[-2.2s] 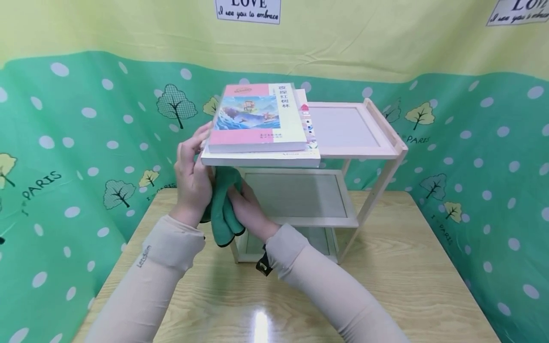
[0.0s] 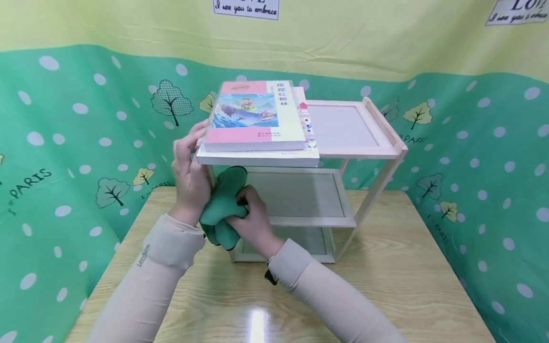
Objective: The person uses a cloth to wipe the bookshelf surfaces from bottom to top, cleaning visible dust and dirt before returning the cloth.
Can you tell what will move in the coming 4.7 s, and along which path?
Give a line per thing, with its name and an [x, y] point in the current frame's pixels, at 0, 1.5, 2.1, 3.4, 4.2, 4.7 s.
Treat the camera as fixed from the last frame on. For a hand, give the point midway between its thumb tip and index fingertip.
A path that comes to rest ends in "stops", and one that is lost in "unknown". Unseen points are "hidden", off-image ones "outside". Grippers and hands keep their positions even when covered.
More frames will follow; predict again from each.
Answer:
green cloth with black trim: [223, 208] [226, 229] [225, 257] [222, 256] [220, 252] [225, 255]
right hand: [225, 207] [228, 233] [232, 263] [228, 231] [214, 234] [219, 236]

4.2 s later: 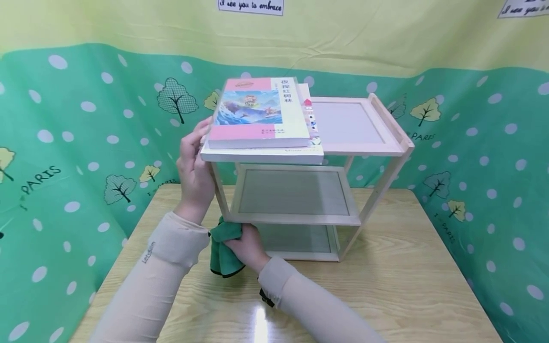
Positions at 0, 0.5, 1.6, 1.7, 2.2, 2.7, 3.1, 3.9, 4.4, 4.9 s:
green cloth with black trim: [225, 249] [229, 252] [239, 259] [240, 259] [240, 255] [238, 248] [239, 249] [242, 257] [243, 260] [241, 256]
right hand: [219, 231] [223, 233] [227, 241] [227, 240] [226, 233] [226, 230] [223, 229] [231, 237] [232, 242] [231, 233]

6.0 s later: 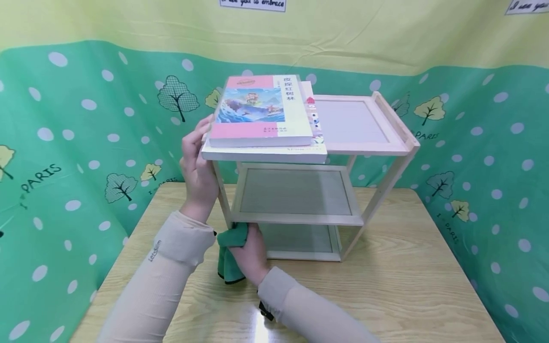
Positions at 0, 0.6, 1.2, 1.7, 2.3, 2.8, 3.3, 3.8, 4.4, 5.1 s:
green cloth with black trim: [230, 253] [235, 261] [243, 252] [243, 249] [243, 247] [243, 253] [243, 258] [243, 263] [250, 265] [264, 263]
right hand: [228, 230] [231, 244] [240, 228] [241, 226] [225, 234] [231, 234] [232, 240] [235, 247] [246, 246] [264, 237]

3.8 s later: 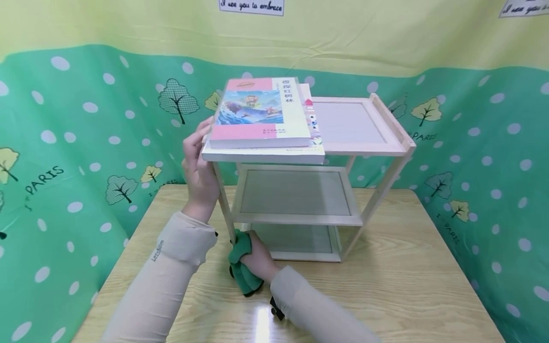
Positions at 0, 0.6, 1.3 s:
green cloth with black trim: [243, 264] [250, 266] [264, 263]
right hand: [235, 248] [246, 247] [264, 238]

